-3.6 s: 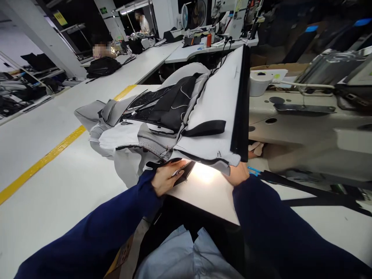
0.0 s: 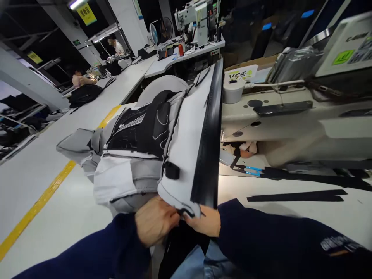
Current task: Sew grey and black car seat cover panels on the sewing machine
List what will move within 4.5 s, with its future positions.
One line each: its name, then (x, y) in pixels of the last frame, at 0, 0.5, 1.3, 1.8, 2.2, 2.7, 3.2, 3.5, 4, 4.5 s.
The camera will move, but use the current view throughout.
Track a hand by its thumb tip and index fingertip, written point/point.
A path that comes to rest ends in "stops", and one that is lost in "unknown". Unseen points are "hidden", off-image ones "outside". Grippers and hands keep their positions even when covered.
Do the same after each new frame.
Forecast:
grey and black fabric cover: (150, 139) (146, 140) (148, 136) (149, 136) (150, 129) (152, 121) stops
left hand: (177, 209)/(173, 215) (180, 214)/(181, 216) (185, 199)/(192, 192) (189, 196)/(194, 189) (189, 182)/(194, 175) (187, 164)/(193, 162) (185, 174)/(195, 172) (189, 172)/(193, 168) (191, 173)/(196, 166) (190, 166)/(196, 166)

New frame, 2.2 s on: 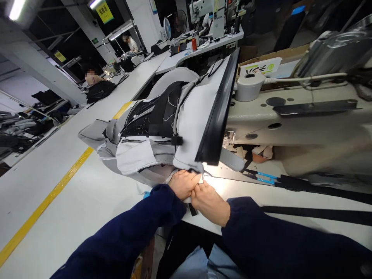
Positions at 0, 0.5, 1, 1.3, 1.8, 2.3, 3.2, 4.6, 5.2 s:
grey and black fabric cover: (157, 126) (159, 118) (159, 119) (159, 120) (160, 121) (158, 119) stops
left hand: (194, 183)/(199, 176) (193, 165)/(199, 163) (190, 174)/(201, 173) (193, 173)/(198, 169) (196, 173)/(202, 167) (195, 166)/(202, 167) (198, 161)/(204, 163) (195, 170)/(197, 170) (193, 170)/(196, 169)
right hand: (196, 193)/(195, 193) (196, 183)/(189, 179) (194, 202)/(198, 205) (202, 177)/(197, 172) (200, 171)/(201, 179) (201, 180)/(195, 176) unknown

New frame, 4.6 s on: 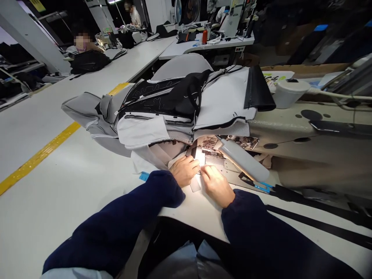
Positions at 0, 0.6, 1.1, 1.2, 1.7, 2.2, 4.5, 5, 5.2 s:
grey and black fabric cover: (164, 109) (164, 108) (159, 106) (159, 106) (154, 110) (155, 107) (6, 180) hidden hidden
left hand: (196, 170)/(197, 169) (193, 169)/(196, 168) (196, 160)/(198, 160) (197, 158)/(198, 157) (195, 153)/(200, 153) (197, 153)/(199, 152) unknown
right hand: (205, 174)/(200, 176) (198, 183)/(196, 174) (197, 173)/(198, 166) (198, 171)/(199, 164) (202, 170)/(199, 164) (203, 170)/(198, 165) (50, 182)/(65, 161) (32, 184)/(35, 135) unknown

